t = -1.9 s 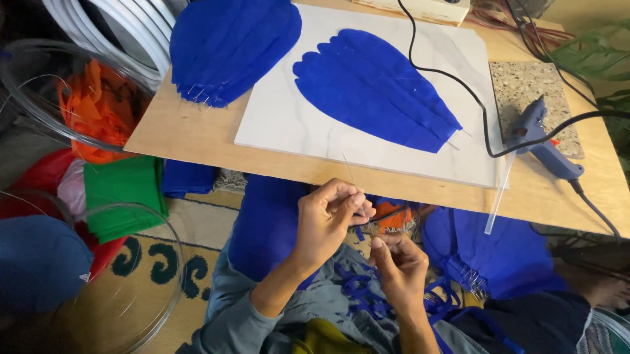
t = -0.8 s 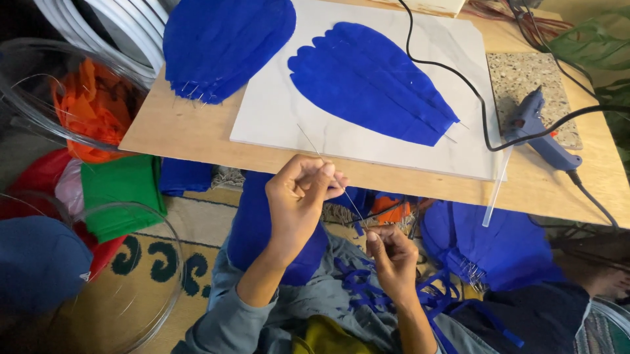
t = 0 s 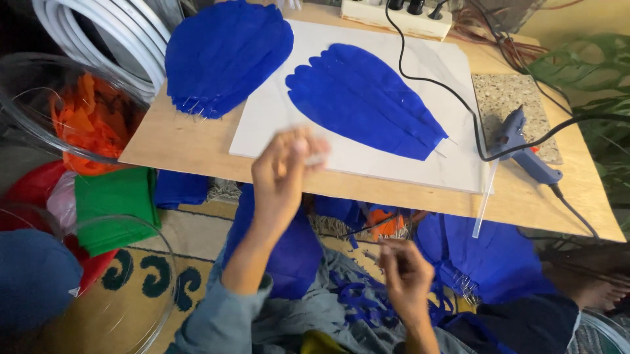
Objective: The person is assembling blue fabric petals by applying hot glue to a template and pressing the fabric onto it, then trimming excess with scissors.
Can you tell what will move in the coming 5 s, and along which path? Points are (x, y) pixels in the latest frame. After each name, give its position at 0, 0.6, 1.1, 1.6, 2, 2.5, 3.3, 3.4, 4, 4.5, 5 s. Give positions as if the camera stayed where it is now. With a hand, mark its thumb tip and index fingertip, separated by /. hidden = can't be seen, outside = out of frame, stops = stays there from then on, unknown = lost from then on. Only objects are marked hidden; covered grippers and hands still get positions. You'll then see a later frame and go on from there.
thin metal wire: (351, 177) (408, 150) (373, 130) (367, 129) (366, 124) (365, 127) (370, 133) (368, 132) stops
single scalloped blue fabric petal: (363, 100) (382, 113) (382, 111) (384, 113) (382, 113) stops
left hand: (302, 146)/(308, 129) (342, 126)/(339, 99) (342, 108)/(342, 91) (342, 112)/(346, 96) (343, 113)/(342, 93) (343, 112)/(342, 96) (370, 128)/(345, 96) (370, 128)/(345, 96) (360, 121)/(342, 86) stops
right hand: (383, 250)/(381, 244) (434, 197)/(431, 187) (401, 167)/(396, 159) (397, 174)/(394, 161) (396, 169)/(393, 162) (399, 176)/(395, 165) (408, 176)/(394, 162) (411, 174)/(394, 160) (396, 189)/(386, 170) (400, 195)/(390, 171) (402, 185)/(396, 170)

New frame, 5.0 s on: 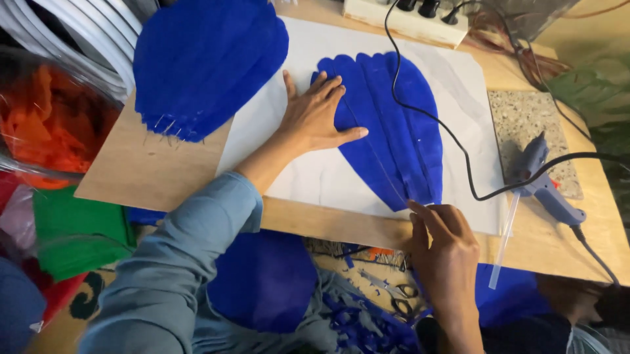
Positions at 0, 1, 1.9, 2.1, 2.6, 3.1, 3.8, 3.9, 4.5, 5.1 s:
thin metal wire: (373, 152) (375, 156) (376, 163) (372, 168) (371, 170) stops
single scalloped blue fabric petal: (387, 128) (389, 126) (390, 129) (390, 136) (388, 142) (390, 149) stops
blue hot glue gun: (539, 179) (539, 179) (539, 179) (539, 179) (539, 179) (541, 165) (464, 185) (446, 150) (372, 53) (368, 60)
left hand: (365, 134)/(341, 89) (369, 136)/(342, 89) (367, 140)/(344, 90) (366, 145)/(345, 94) (365, 150)/(342, 101) (367, 152)/(343, 103) (369, 152)/(347, 103) (370, 151)/(349, 103) (366, 150)/(345, 103) (365, 149)/(344, 102)
right hand: (416, 221)/(410, 204) (388, 302)/(384, 285) (438, 329)/(428, 320) (564, 296)/(570, 281) (539, 200)/(562, 179) (546, 200)/(557, 166) (464, 208)/(465, 176) (440, 178)/(446, 156) (370, 72)/(390, 88) (369, 79)/(397, 93)

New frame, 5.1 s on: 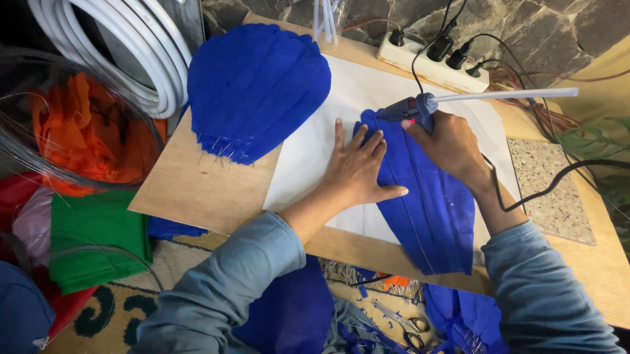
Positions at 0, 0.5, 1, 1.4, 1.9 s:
blue hot glue gun: (414, 110) (412, 111) (413, 112) (415, 114) (438, 172)
right hand: (407, 125)/(430, 139) (404, 125)/(427, 137) (406, 127)/(429, 137) (409, 131)/(433, 138) (460, 191)/(452, 163)

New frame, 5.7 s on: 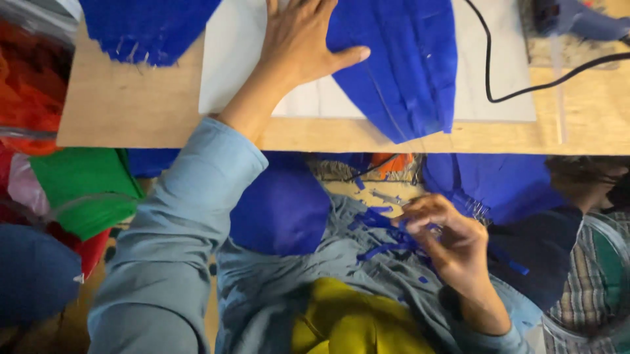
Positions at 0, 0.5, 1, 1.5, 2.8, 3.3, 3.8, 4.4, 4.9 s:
narrow blue fabric strip: (406, 236) (413, 98) (365, 21) (364, 18) (350, 7) (350, 6) (354, 9) (352, 8) (357, 11)
right hand: (409, 234)/(410, 227) (406, 50)/(394, 40) outside outside outside outside outside outside outside

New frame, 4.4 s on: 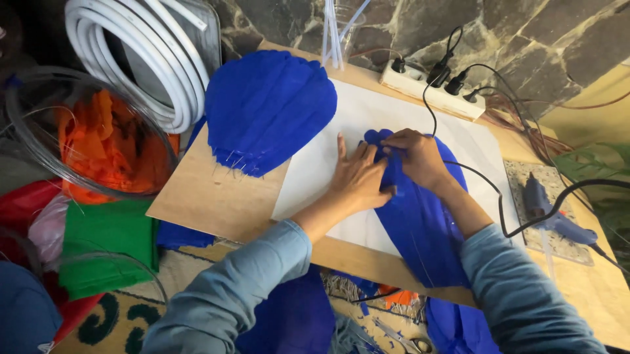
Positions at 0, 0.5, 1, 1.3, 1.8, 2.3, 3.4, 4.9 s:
blue hot glue gun: (547, 210) (547, 210) (547, 210) (547, 210) (547, 210) (547, 210) (456, 206) (419, 150)
narrow blue fabric strip: (394, 169) (396, 172) (399, 170) (410, 149) (357, 101) (355, 114) stops
left hand: (391, 191)/(384, 160) (395, 188)/(383, 136) (397, 184)/(383, 140) (401, 183)/(383, 138) (377, 171)/(380, 134) (398, 187)/(380, 133) (399, 184)/(379, 135) (393, 183)/(379, 134)
right hand: (399, 151)/(382, 146) (388, 156)/(387, 149) (396, 155)/(394, 151) (424, 149)/(409, 142) (351, 135)/(341, 99) (543, 310)/(542, 291) (447, 222)/(460, 206) (405, 165)/(429, 175)

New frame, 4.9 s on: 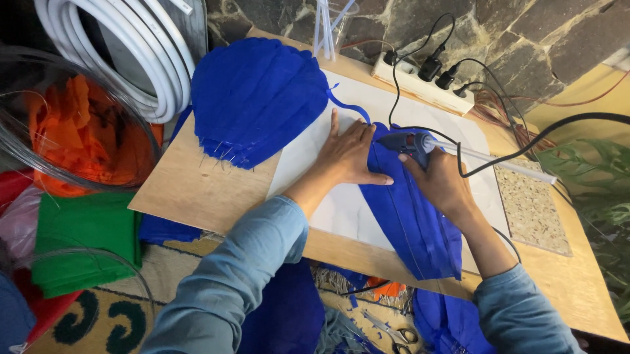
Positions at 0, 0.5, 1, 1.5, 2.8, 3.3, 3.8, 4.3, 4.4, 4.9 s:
blue hot glue gun: (412, 145) (412, 145) (412, 145) (414, 146) (413, 157) (415, 158) (415, 158) (419, 166) (424, 174) (492, 222)
right hand: (399, 159)/(422, 169) (400, 160)/(422, 170) (398, 160)/(422, 168) (403, 162)/(427, 172) (405, 173)/(432, 186) (407, 173)/(434, 184) (407, 173)/(435, 186) (407, 182)/(435, 191) (411, 190)/(429, 185) (506, 239)/(515, 220)

